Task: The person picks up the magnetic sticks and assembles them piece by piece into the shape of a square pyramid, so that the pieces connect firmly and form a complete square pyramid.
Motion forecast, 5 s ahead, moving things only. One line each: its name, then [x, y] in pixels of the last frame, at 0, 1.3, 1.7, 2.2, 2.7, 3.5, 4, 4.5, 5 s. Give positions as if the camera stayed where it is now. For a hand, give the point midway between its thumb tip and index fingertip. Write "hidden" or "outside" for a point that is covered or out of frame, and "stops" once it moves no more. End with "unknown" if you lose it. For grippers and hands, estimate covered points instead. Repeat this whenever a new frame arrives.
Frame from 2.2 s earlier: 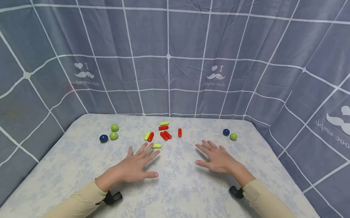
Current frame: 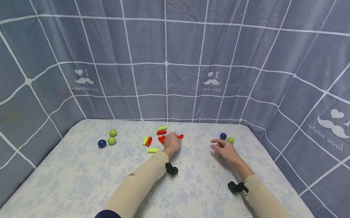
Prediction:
red magnetic stick: [180, 137] [185, 151] stops
green magnetic ball: [230, 140] [230, 140] [230, 140] [230, 140] [227, 141] [213, 146] [203, 148] [197, 151] [193, 151]
left hand: [177, 140] [181, 153] stops
right hand: [210, 144] [228, 137] [229, 139] [229, 139] [225, 141] [212, 146] [201, 149] [194, 151] [190, 152]

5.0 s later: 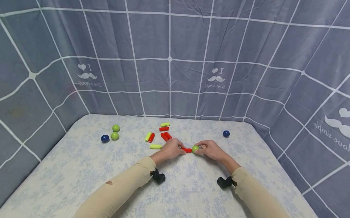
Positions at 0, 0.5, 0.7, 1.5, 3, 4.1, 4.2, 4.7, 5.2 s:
blue magnetic ball: [105, 139] [105, 139] [105, 139] [105, 139] [105, 139] [107, 138] [108, 138] [110, 138] [126, 141]
green magnetic ball: [115, 136] [115, 136] [115, 136] [115, 136] [115, 136] [115, 136] [116, 136] [122, 134] [122, 134]
left hand: [184, 153] [185, 153] [185, 151] [173, 143] [108, 134] [103, 139] [104, 139] [106, 139] [124, 141]

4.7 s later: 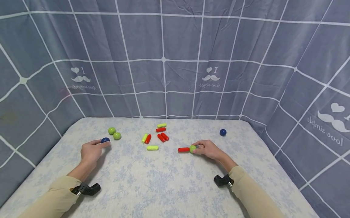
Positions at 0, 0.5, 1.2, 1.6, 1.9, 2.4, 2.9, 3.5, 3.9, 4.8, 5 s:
green magnetic ball: [193, 149] [193, 149] [193, 149] [193, 149] [193, 149] [193, 148] [192, 147] [186, 145] stops
blue magnetic ball: [106, 141] [122, 143] [156, 148] [165, 149] [170, 151] [174, 151] [175, 152] [182, 160] [185, 161] stops
left hand: [102, 142] [120, 143] [154, 149] [164, 150] [169, 152] [173, 151] [174, 154] [181, 165] [183, 166] [166, 151] [158, 148]
right hand: [190, 149] [190, 149] [190, 149] [190, 149] [190, 149] [190, 149] [190, 148] [183, 144] stops

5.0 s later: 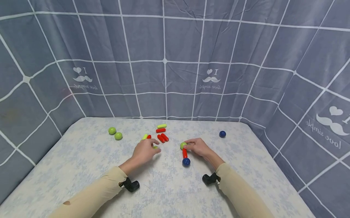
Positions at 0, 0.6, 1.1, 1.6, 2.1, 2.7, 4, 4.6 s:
yellow-green magnetic stick: [155, 147] [154, 147] [161, 146] [173, 145] stops
left hand: [158, 148] [151, 149] [158, 148] [169, 146] [173, 147] [155, 139] [117, 133] [117, 135]

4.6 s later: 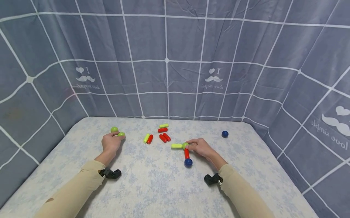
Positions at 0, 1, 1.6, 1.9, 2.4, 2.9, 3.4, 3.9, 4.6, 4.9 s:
red magnetic stick: [187, 154] [187, 154] [187, 154] [187, 154] [187, 154] [187, 154] [187, 154] [187, 154] [186, 158] [183, 160]
green magnetic ball: [185, 146] [185, 146] [185, 146] [185, 146] [185, 146] [185, 146] [185, 146] [185, 146] [190, 151] [192, 158]
blue magnetic ball: [188, 163] [188, 163] [188, 163] [188, 163] [188, 163] [188, 163] [188, 163] [188, 163] [180, 165] [174, 161]
yellow-green magnetic stick: [177, 146] [177, 146] [177, 146] [177, 146] [177, 146] [177, 146] [177, 146] [177, 146] [183, 147] [187, 149]
green magnetic ball: [121, 136] [131, 137] [146, 140] [153, 142] [164, 145] [168, 146] [168, 146] [167, 147] [175, 143] [184, 143]
left hand: [119, 135] [128, 135] [145, 139] [152, 142] [163, 145] [167, 145] [169, 147] [184, 165] [180, 166] [176, 164]
right hand: [183, 146] [183, 146] [183, 146] [183, 146] [183, 146] [183, 146] [183, 146] [183, 147] [188, 153] [190, 158]

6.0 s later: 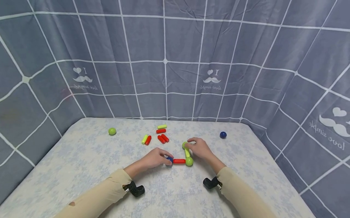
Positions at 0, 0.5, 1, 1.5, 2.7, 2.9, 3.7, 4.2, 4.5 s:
red magnetic stick: [161, 139] [161, 139] [161, 139] [163, 140] [165, 141] [166, 141] [176, 144] [180, 145] [180, 145]
left hand: [171, 162] [169, 153] [161, 143] [159, 142] [164, 143] [164, 144] [175, 147] [178, 148] [178, 146]

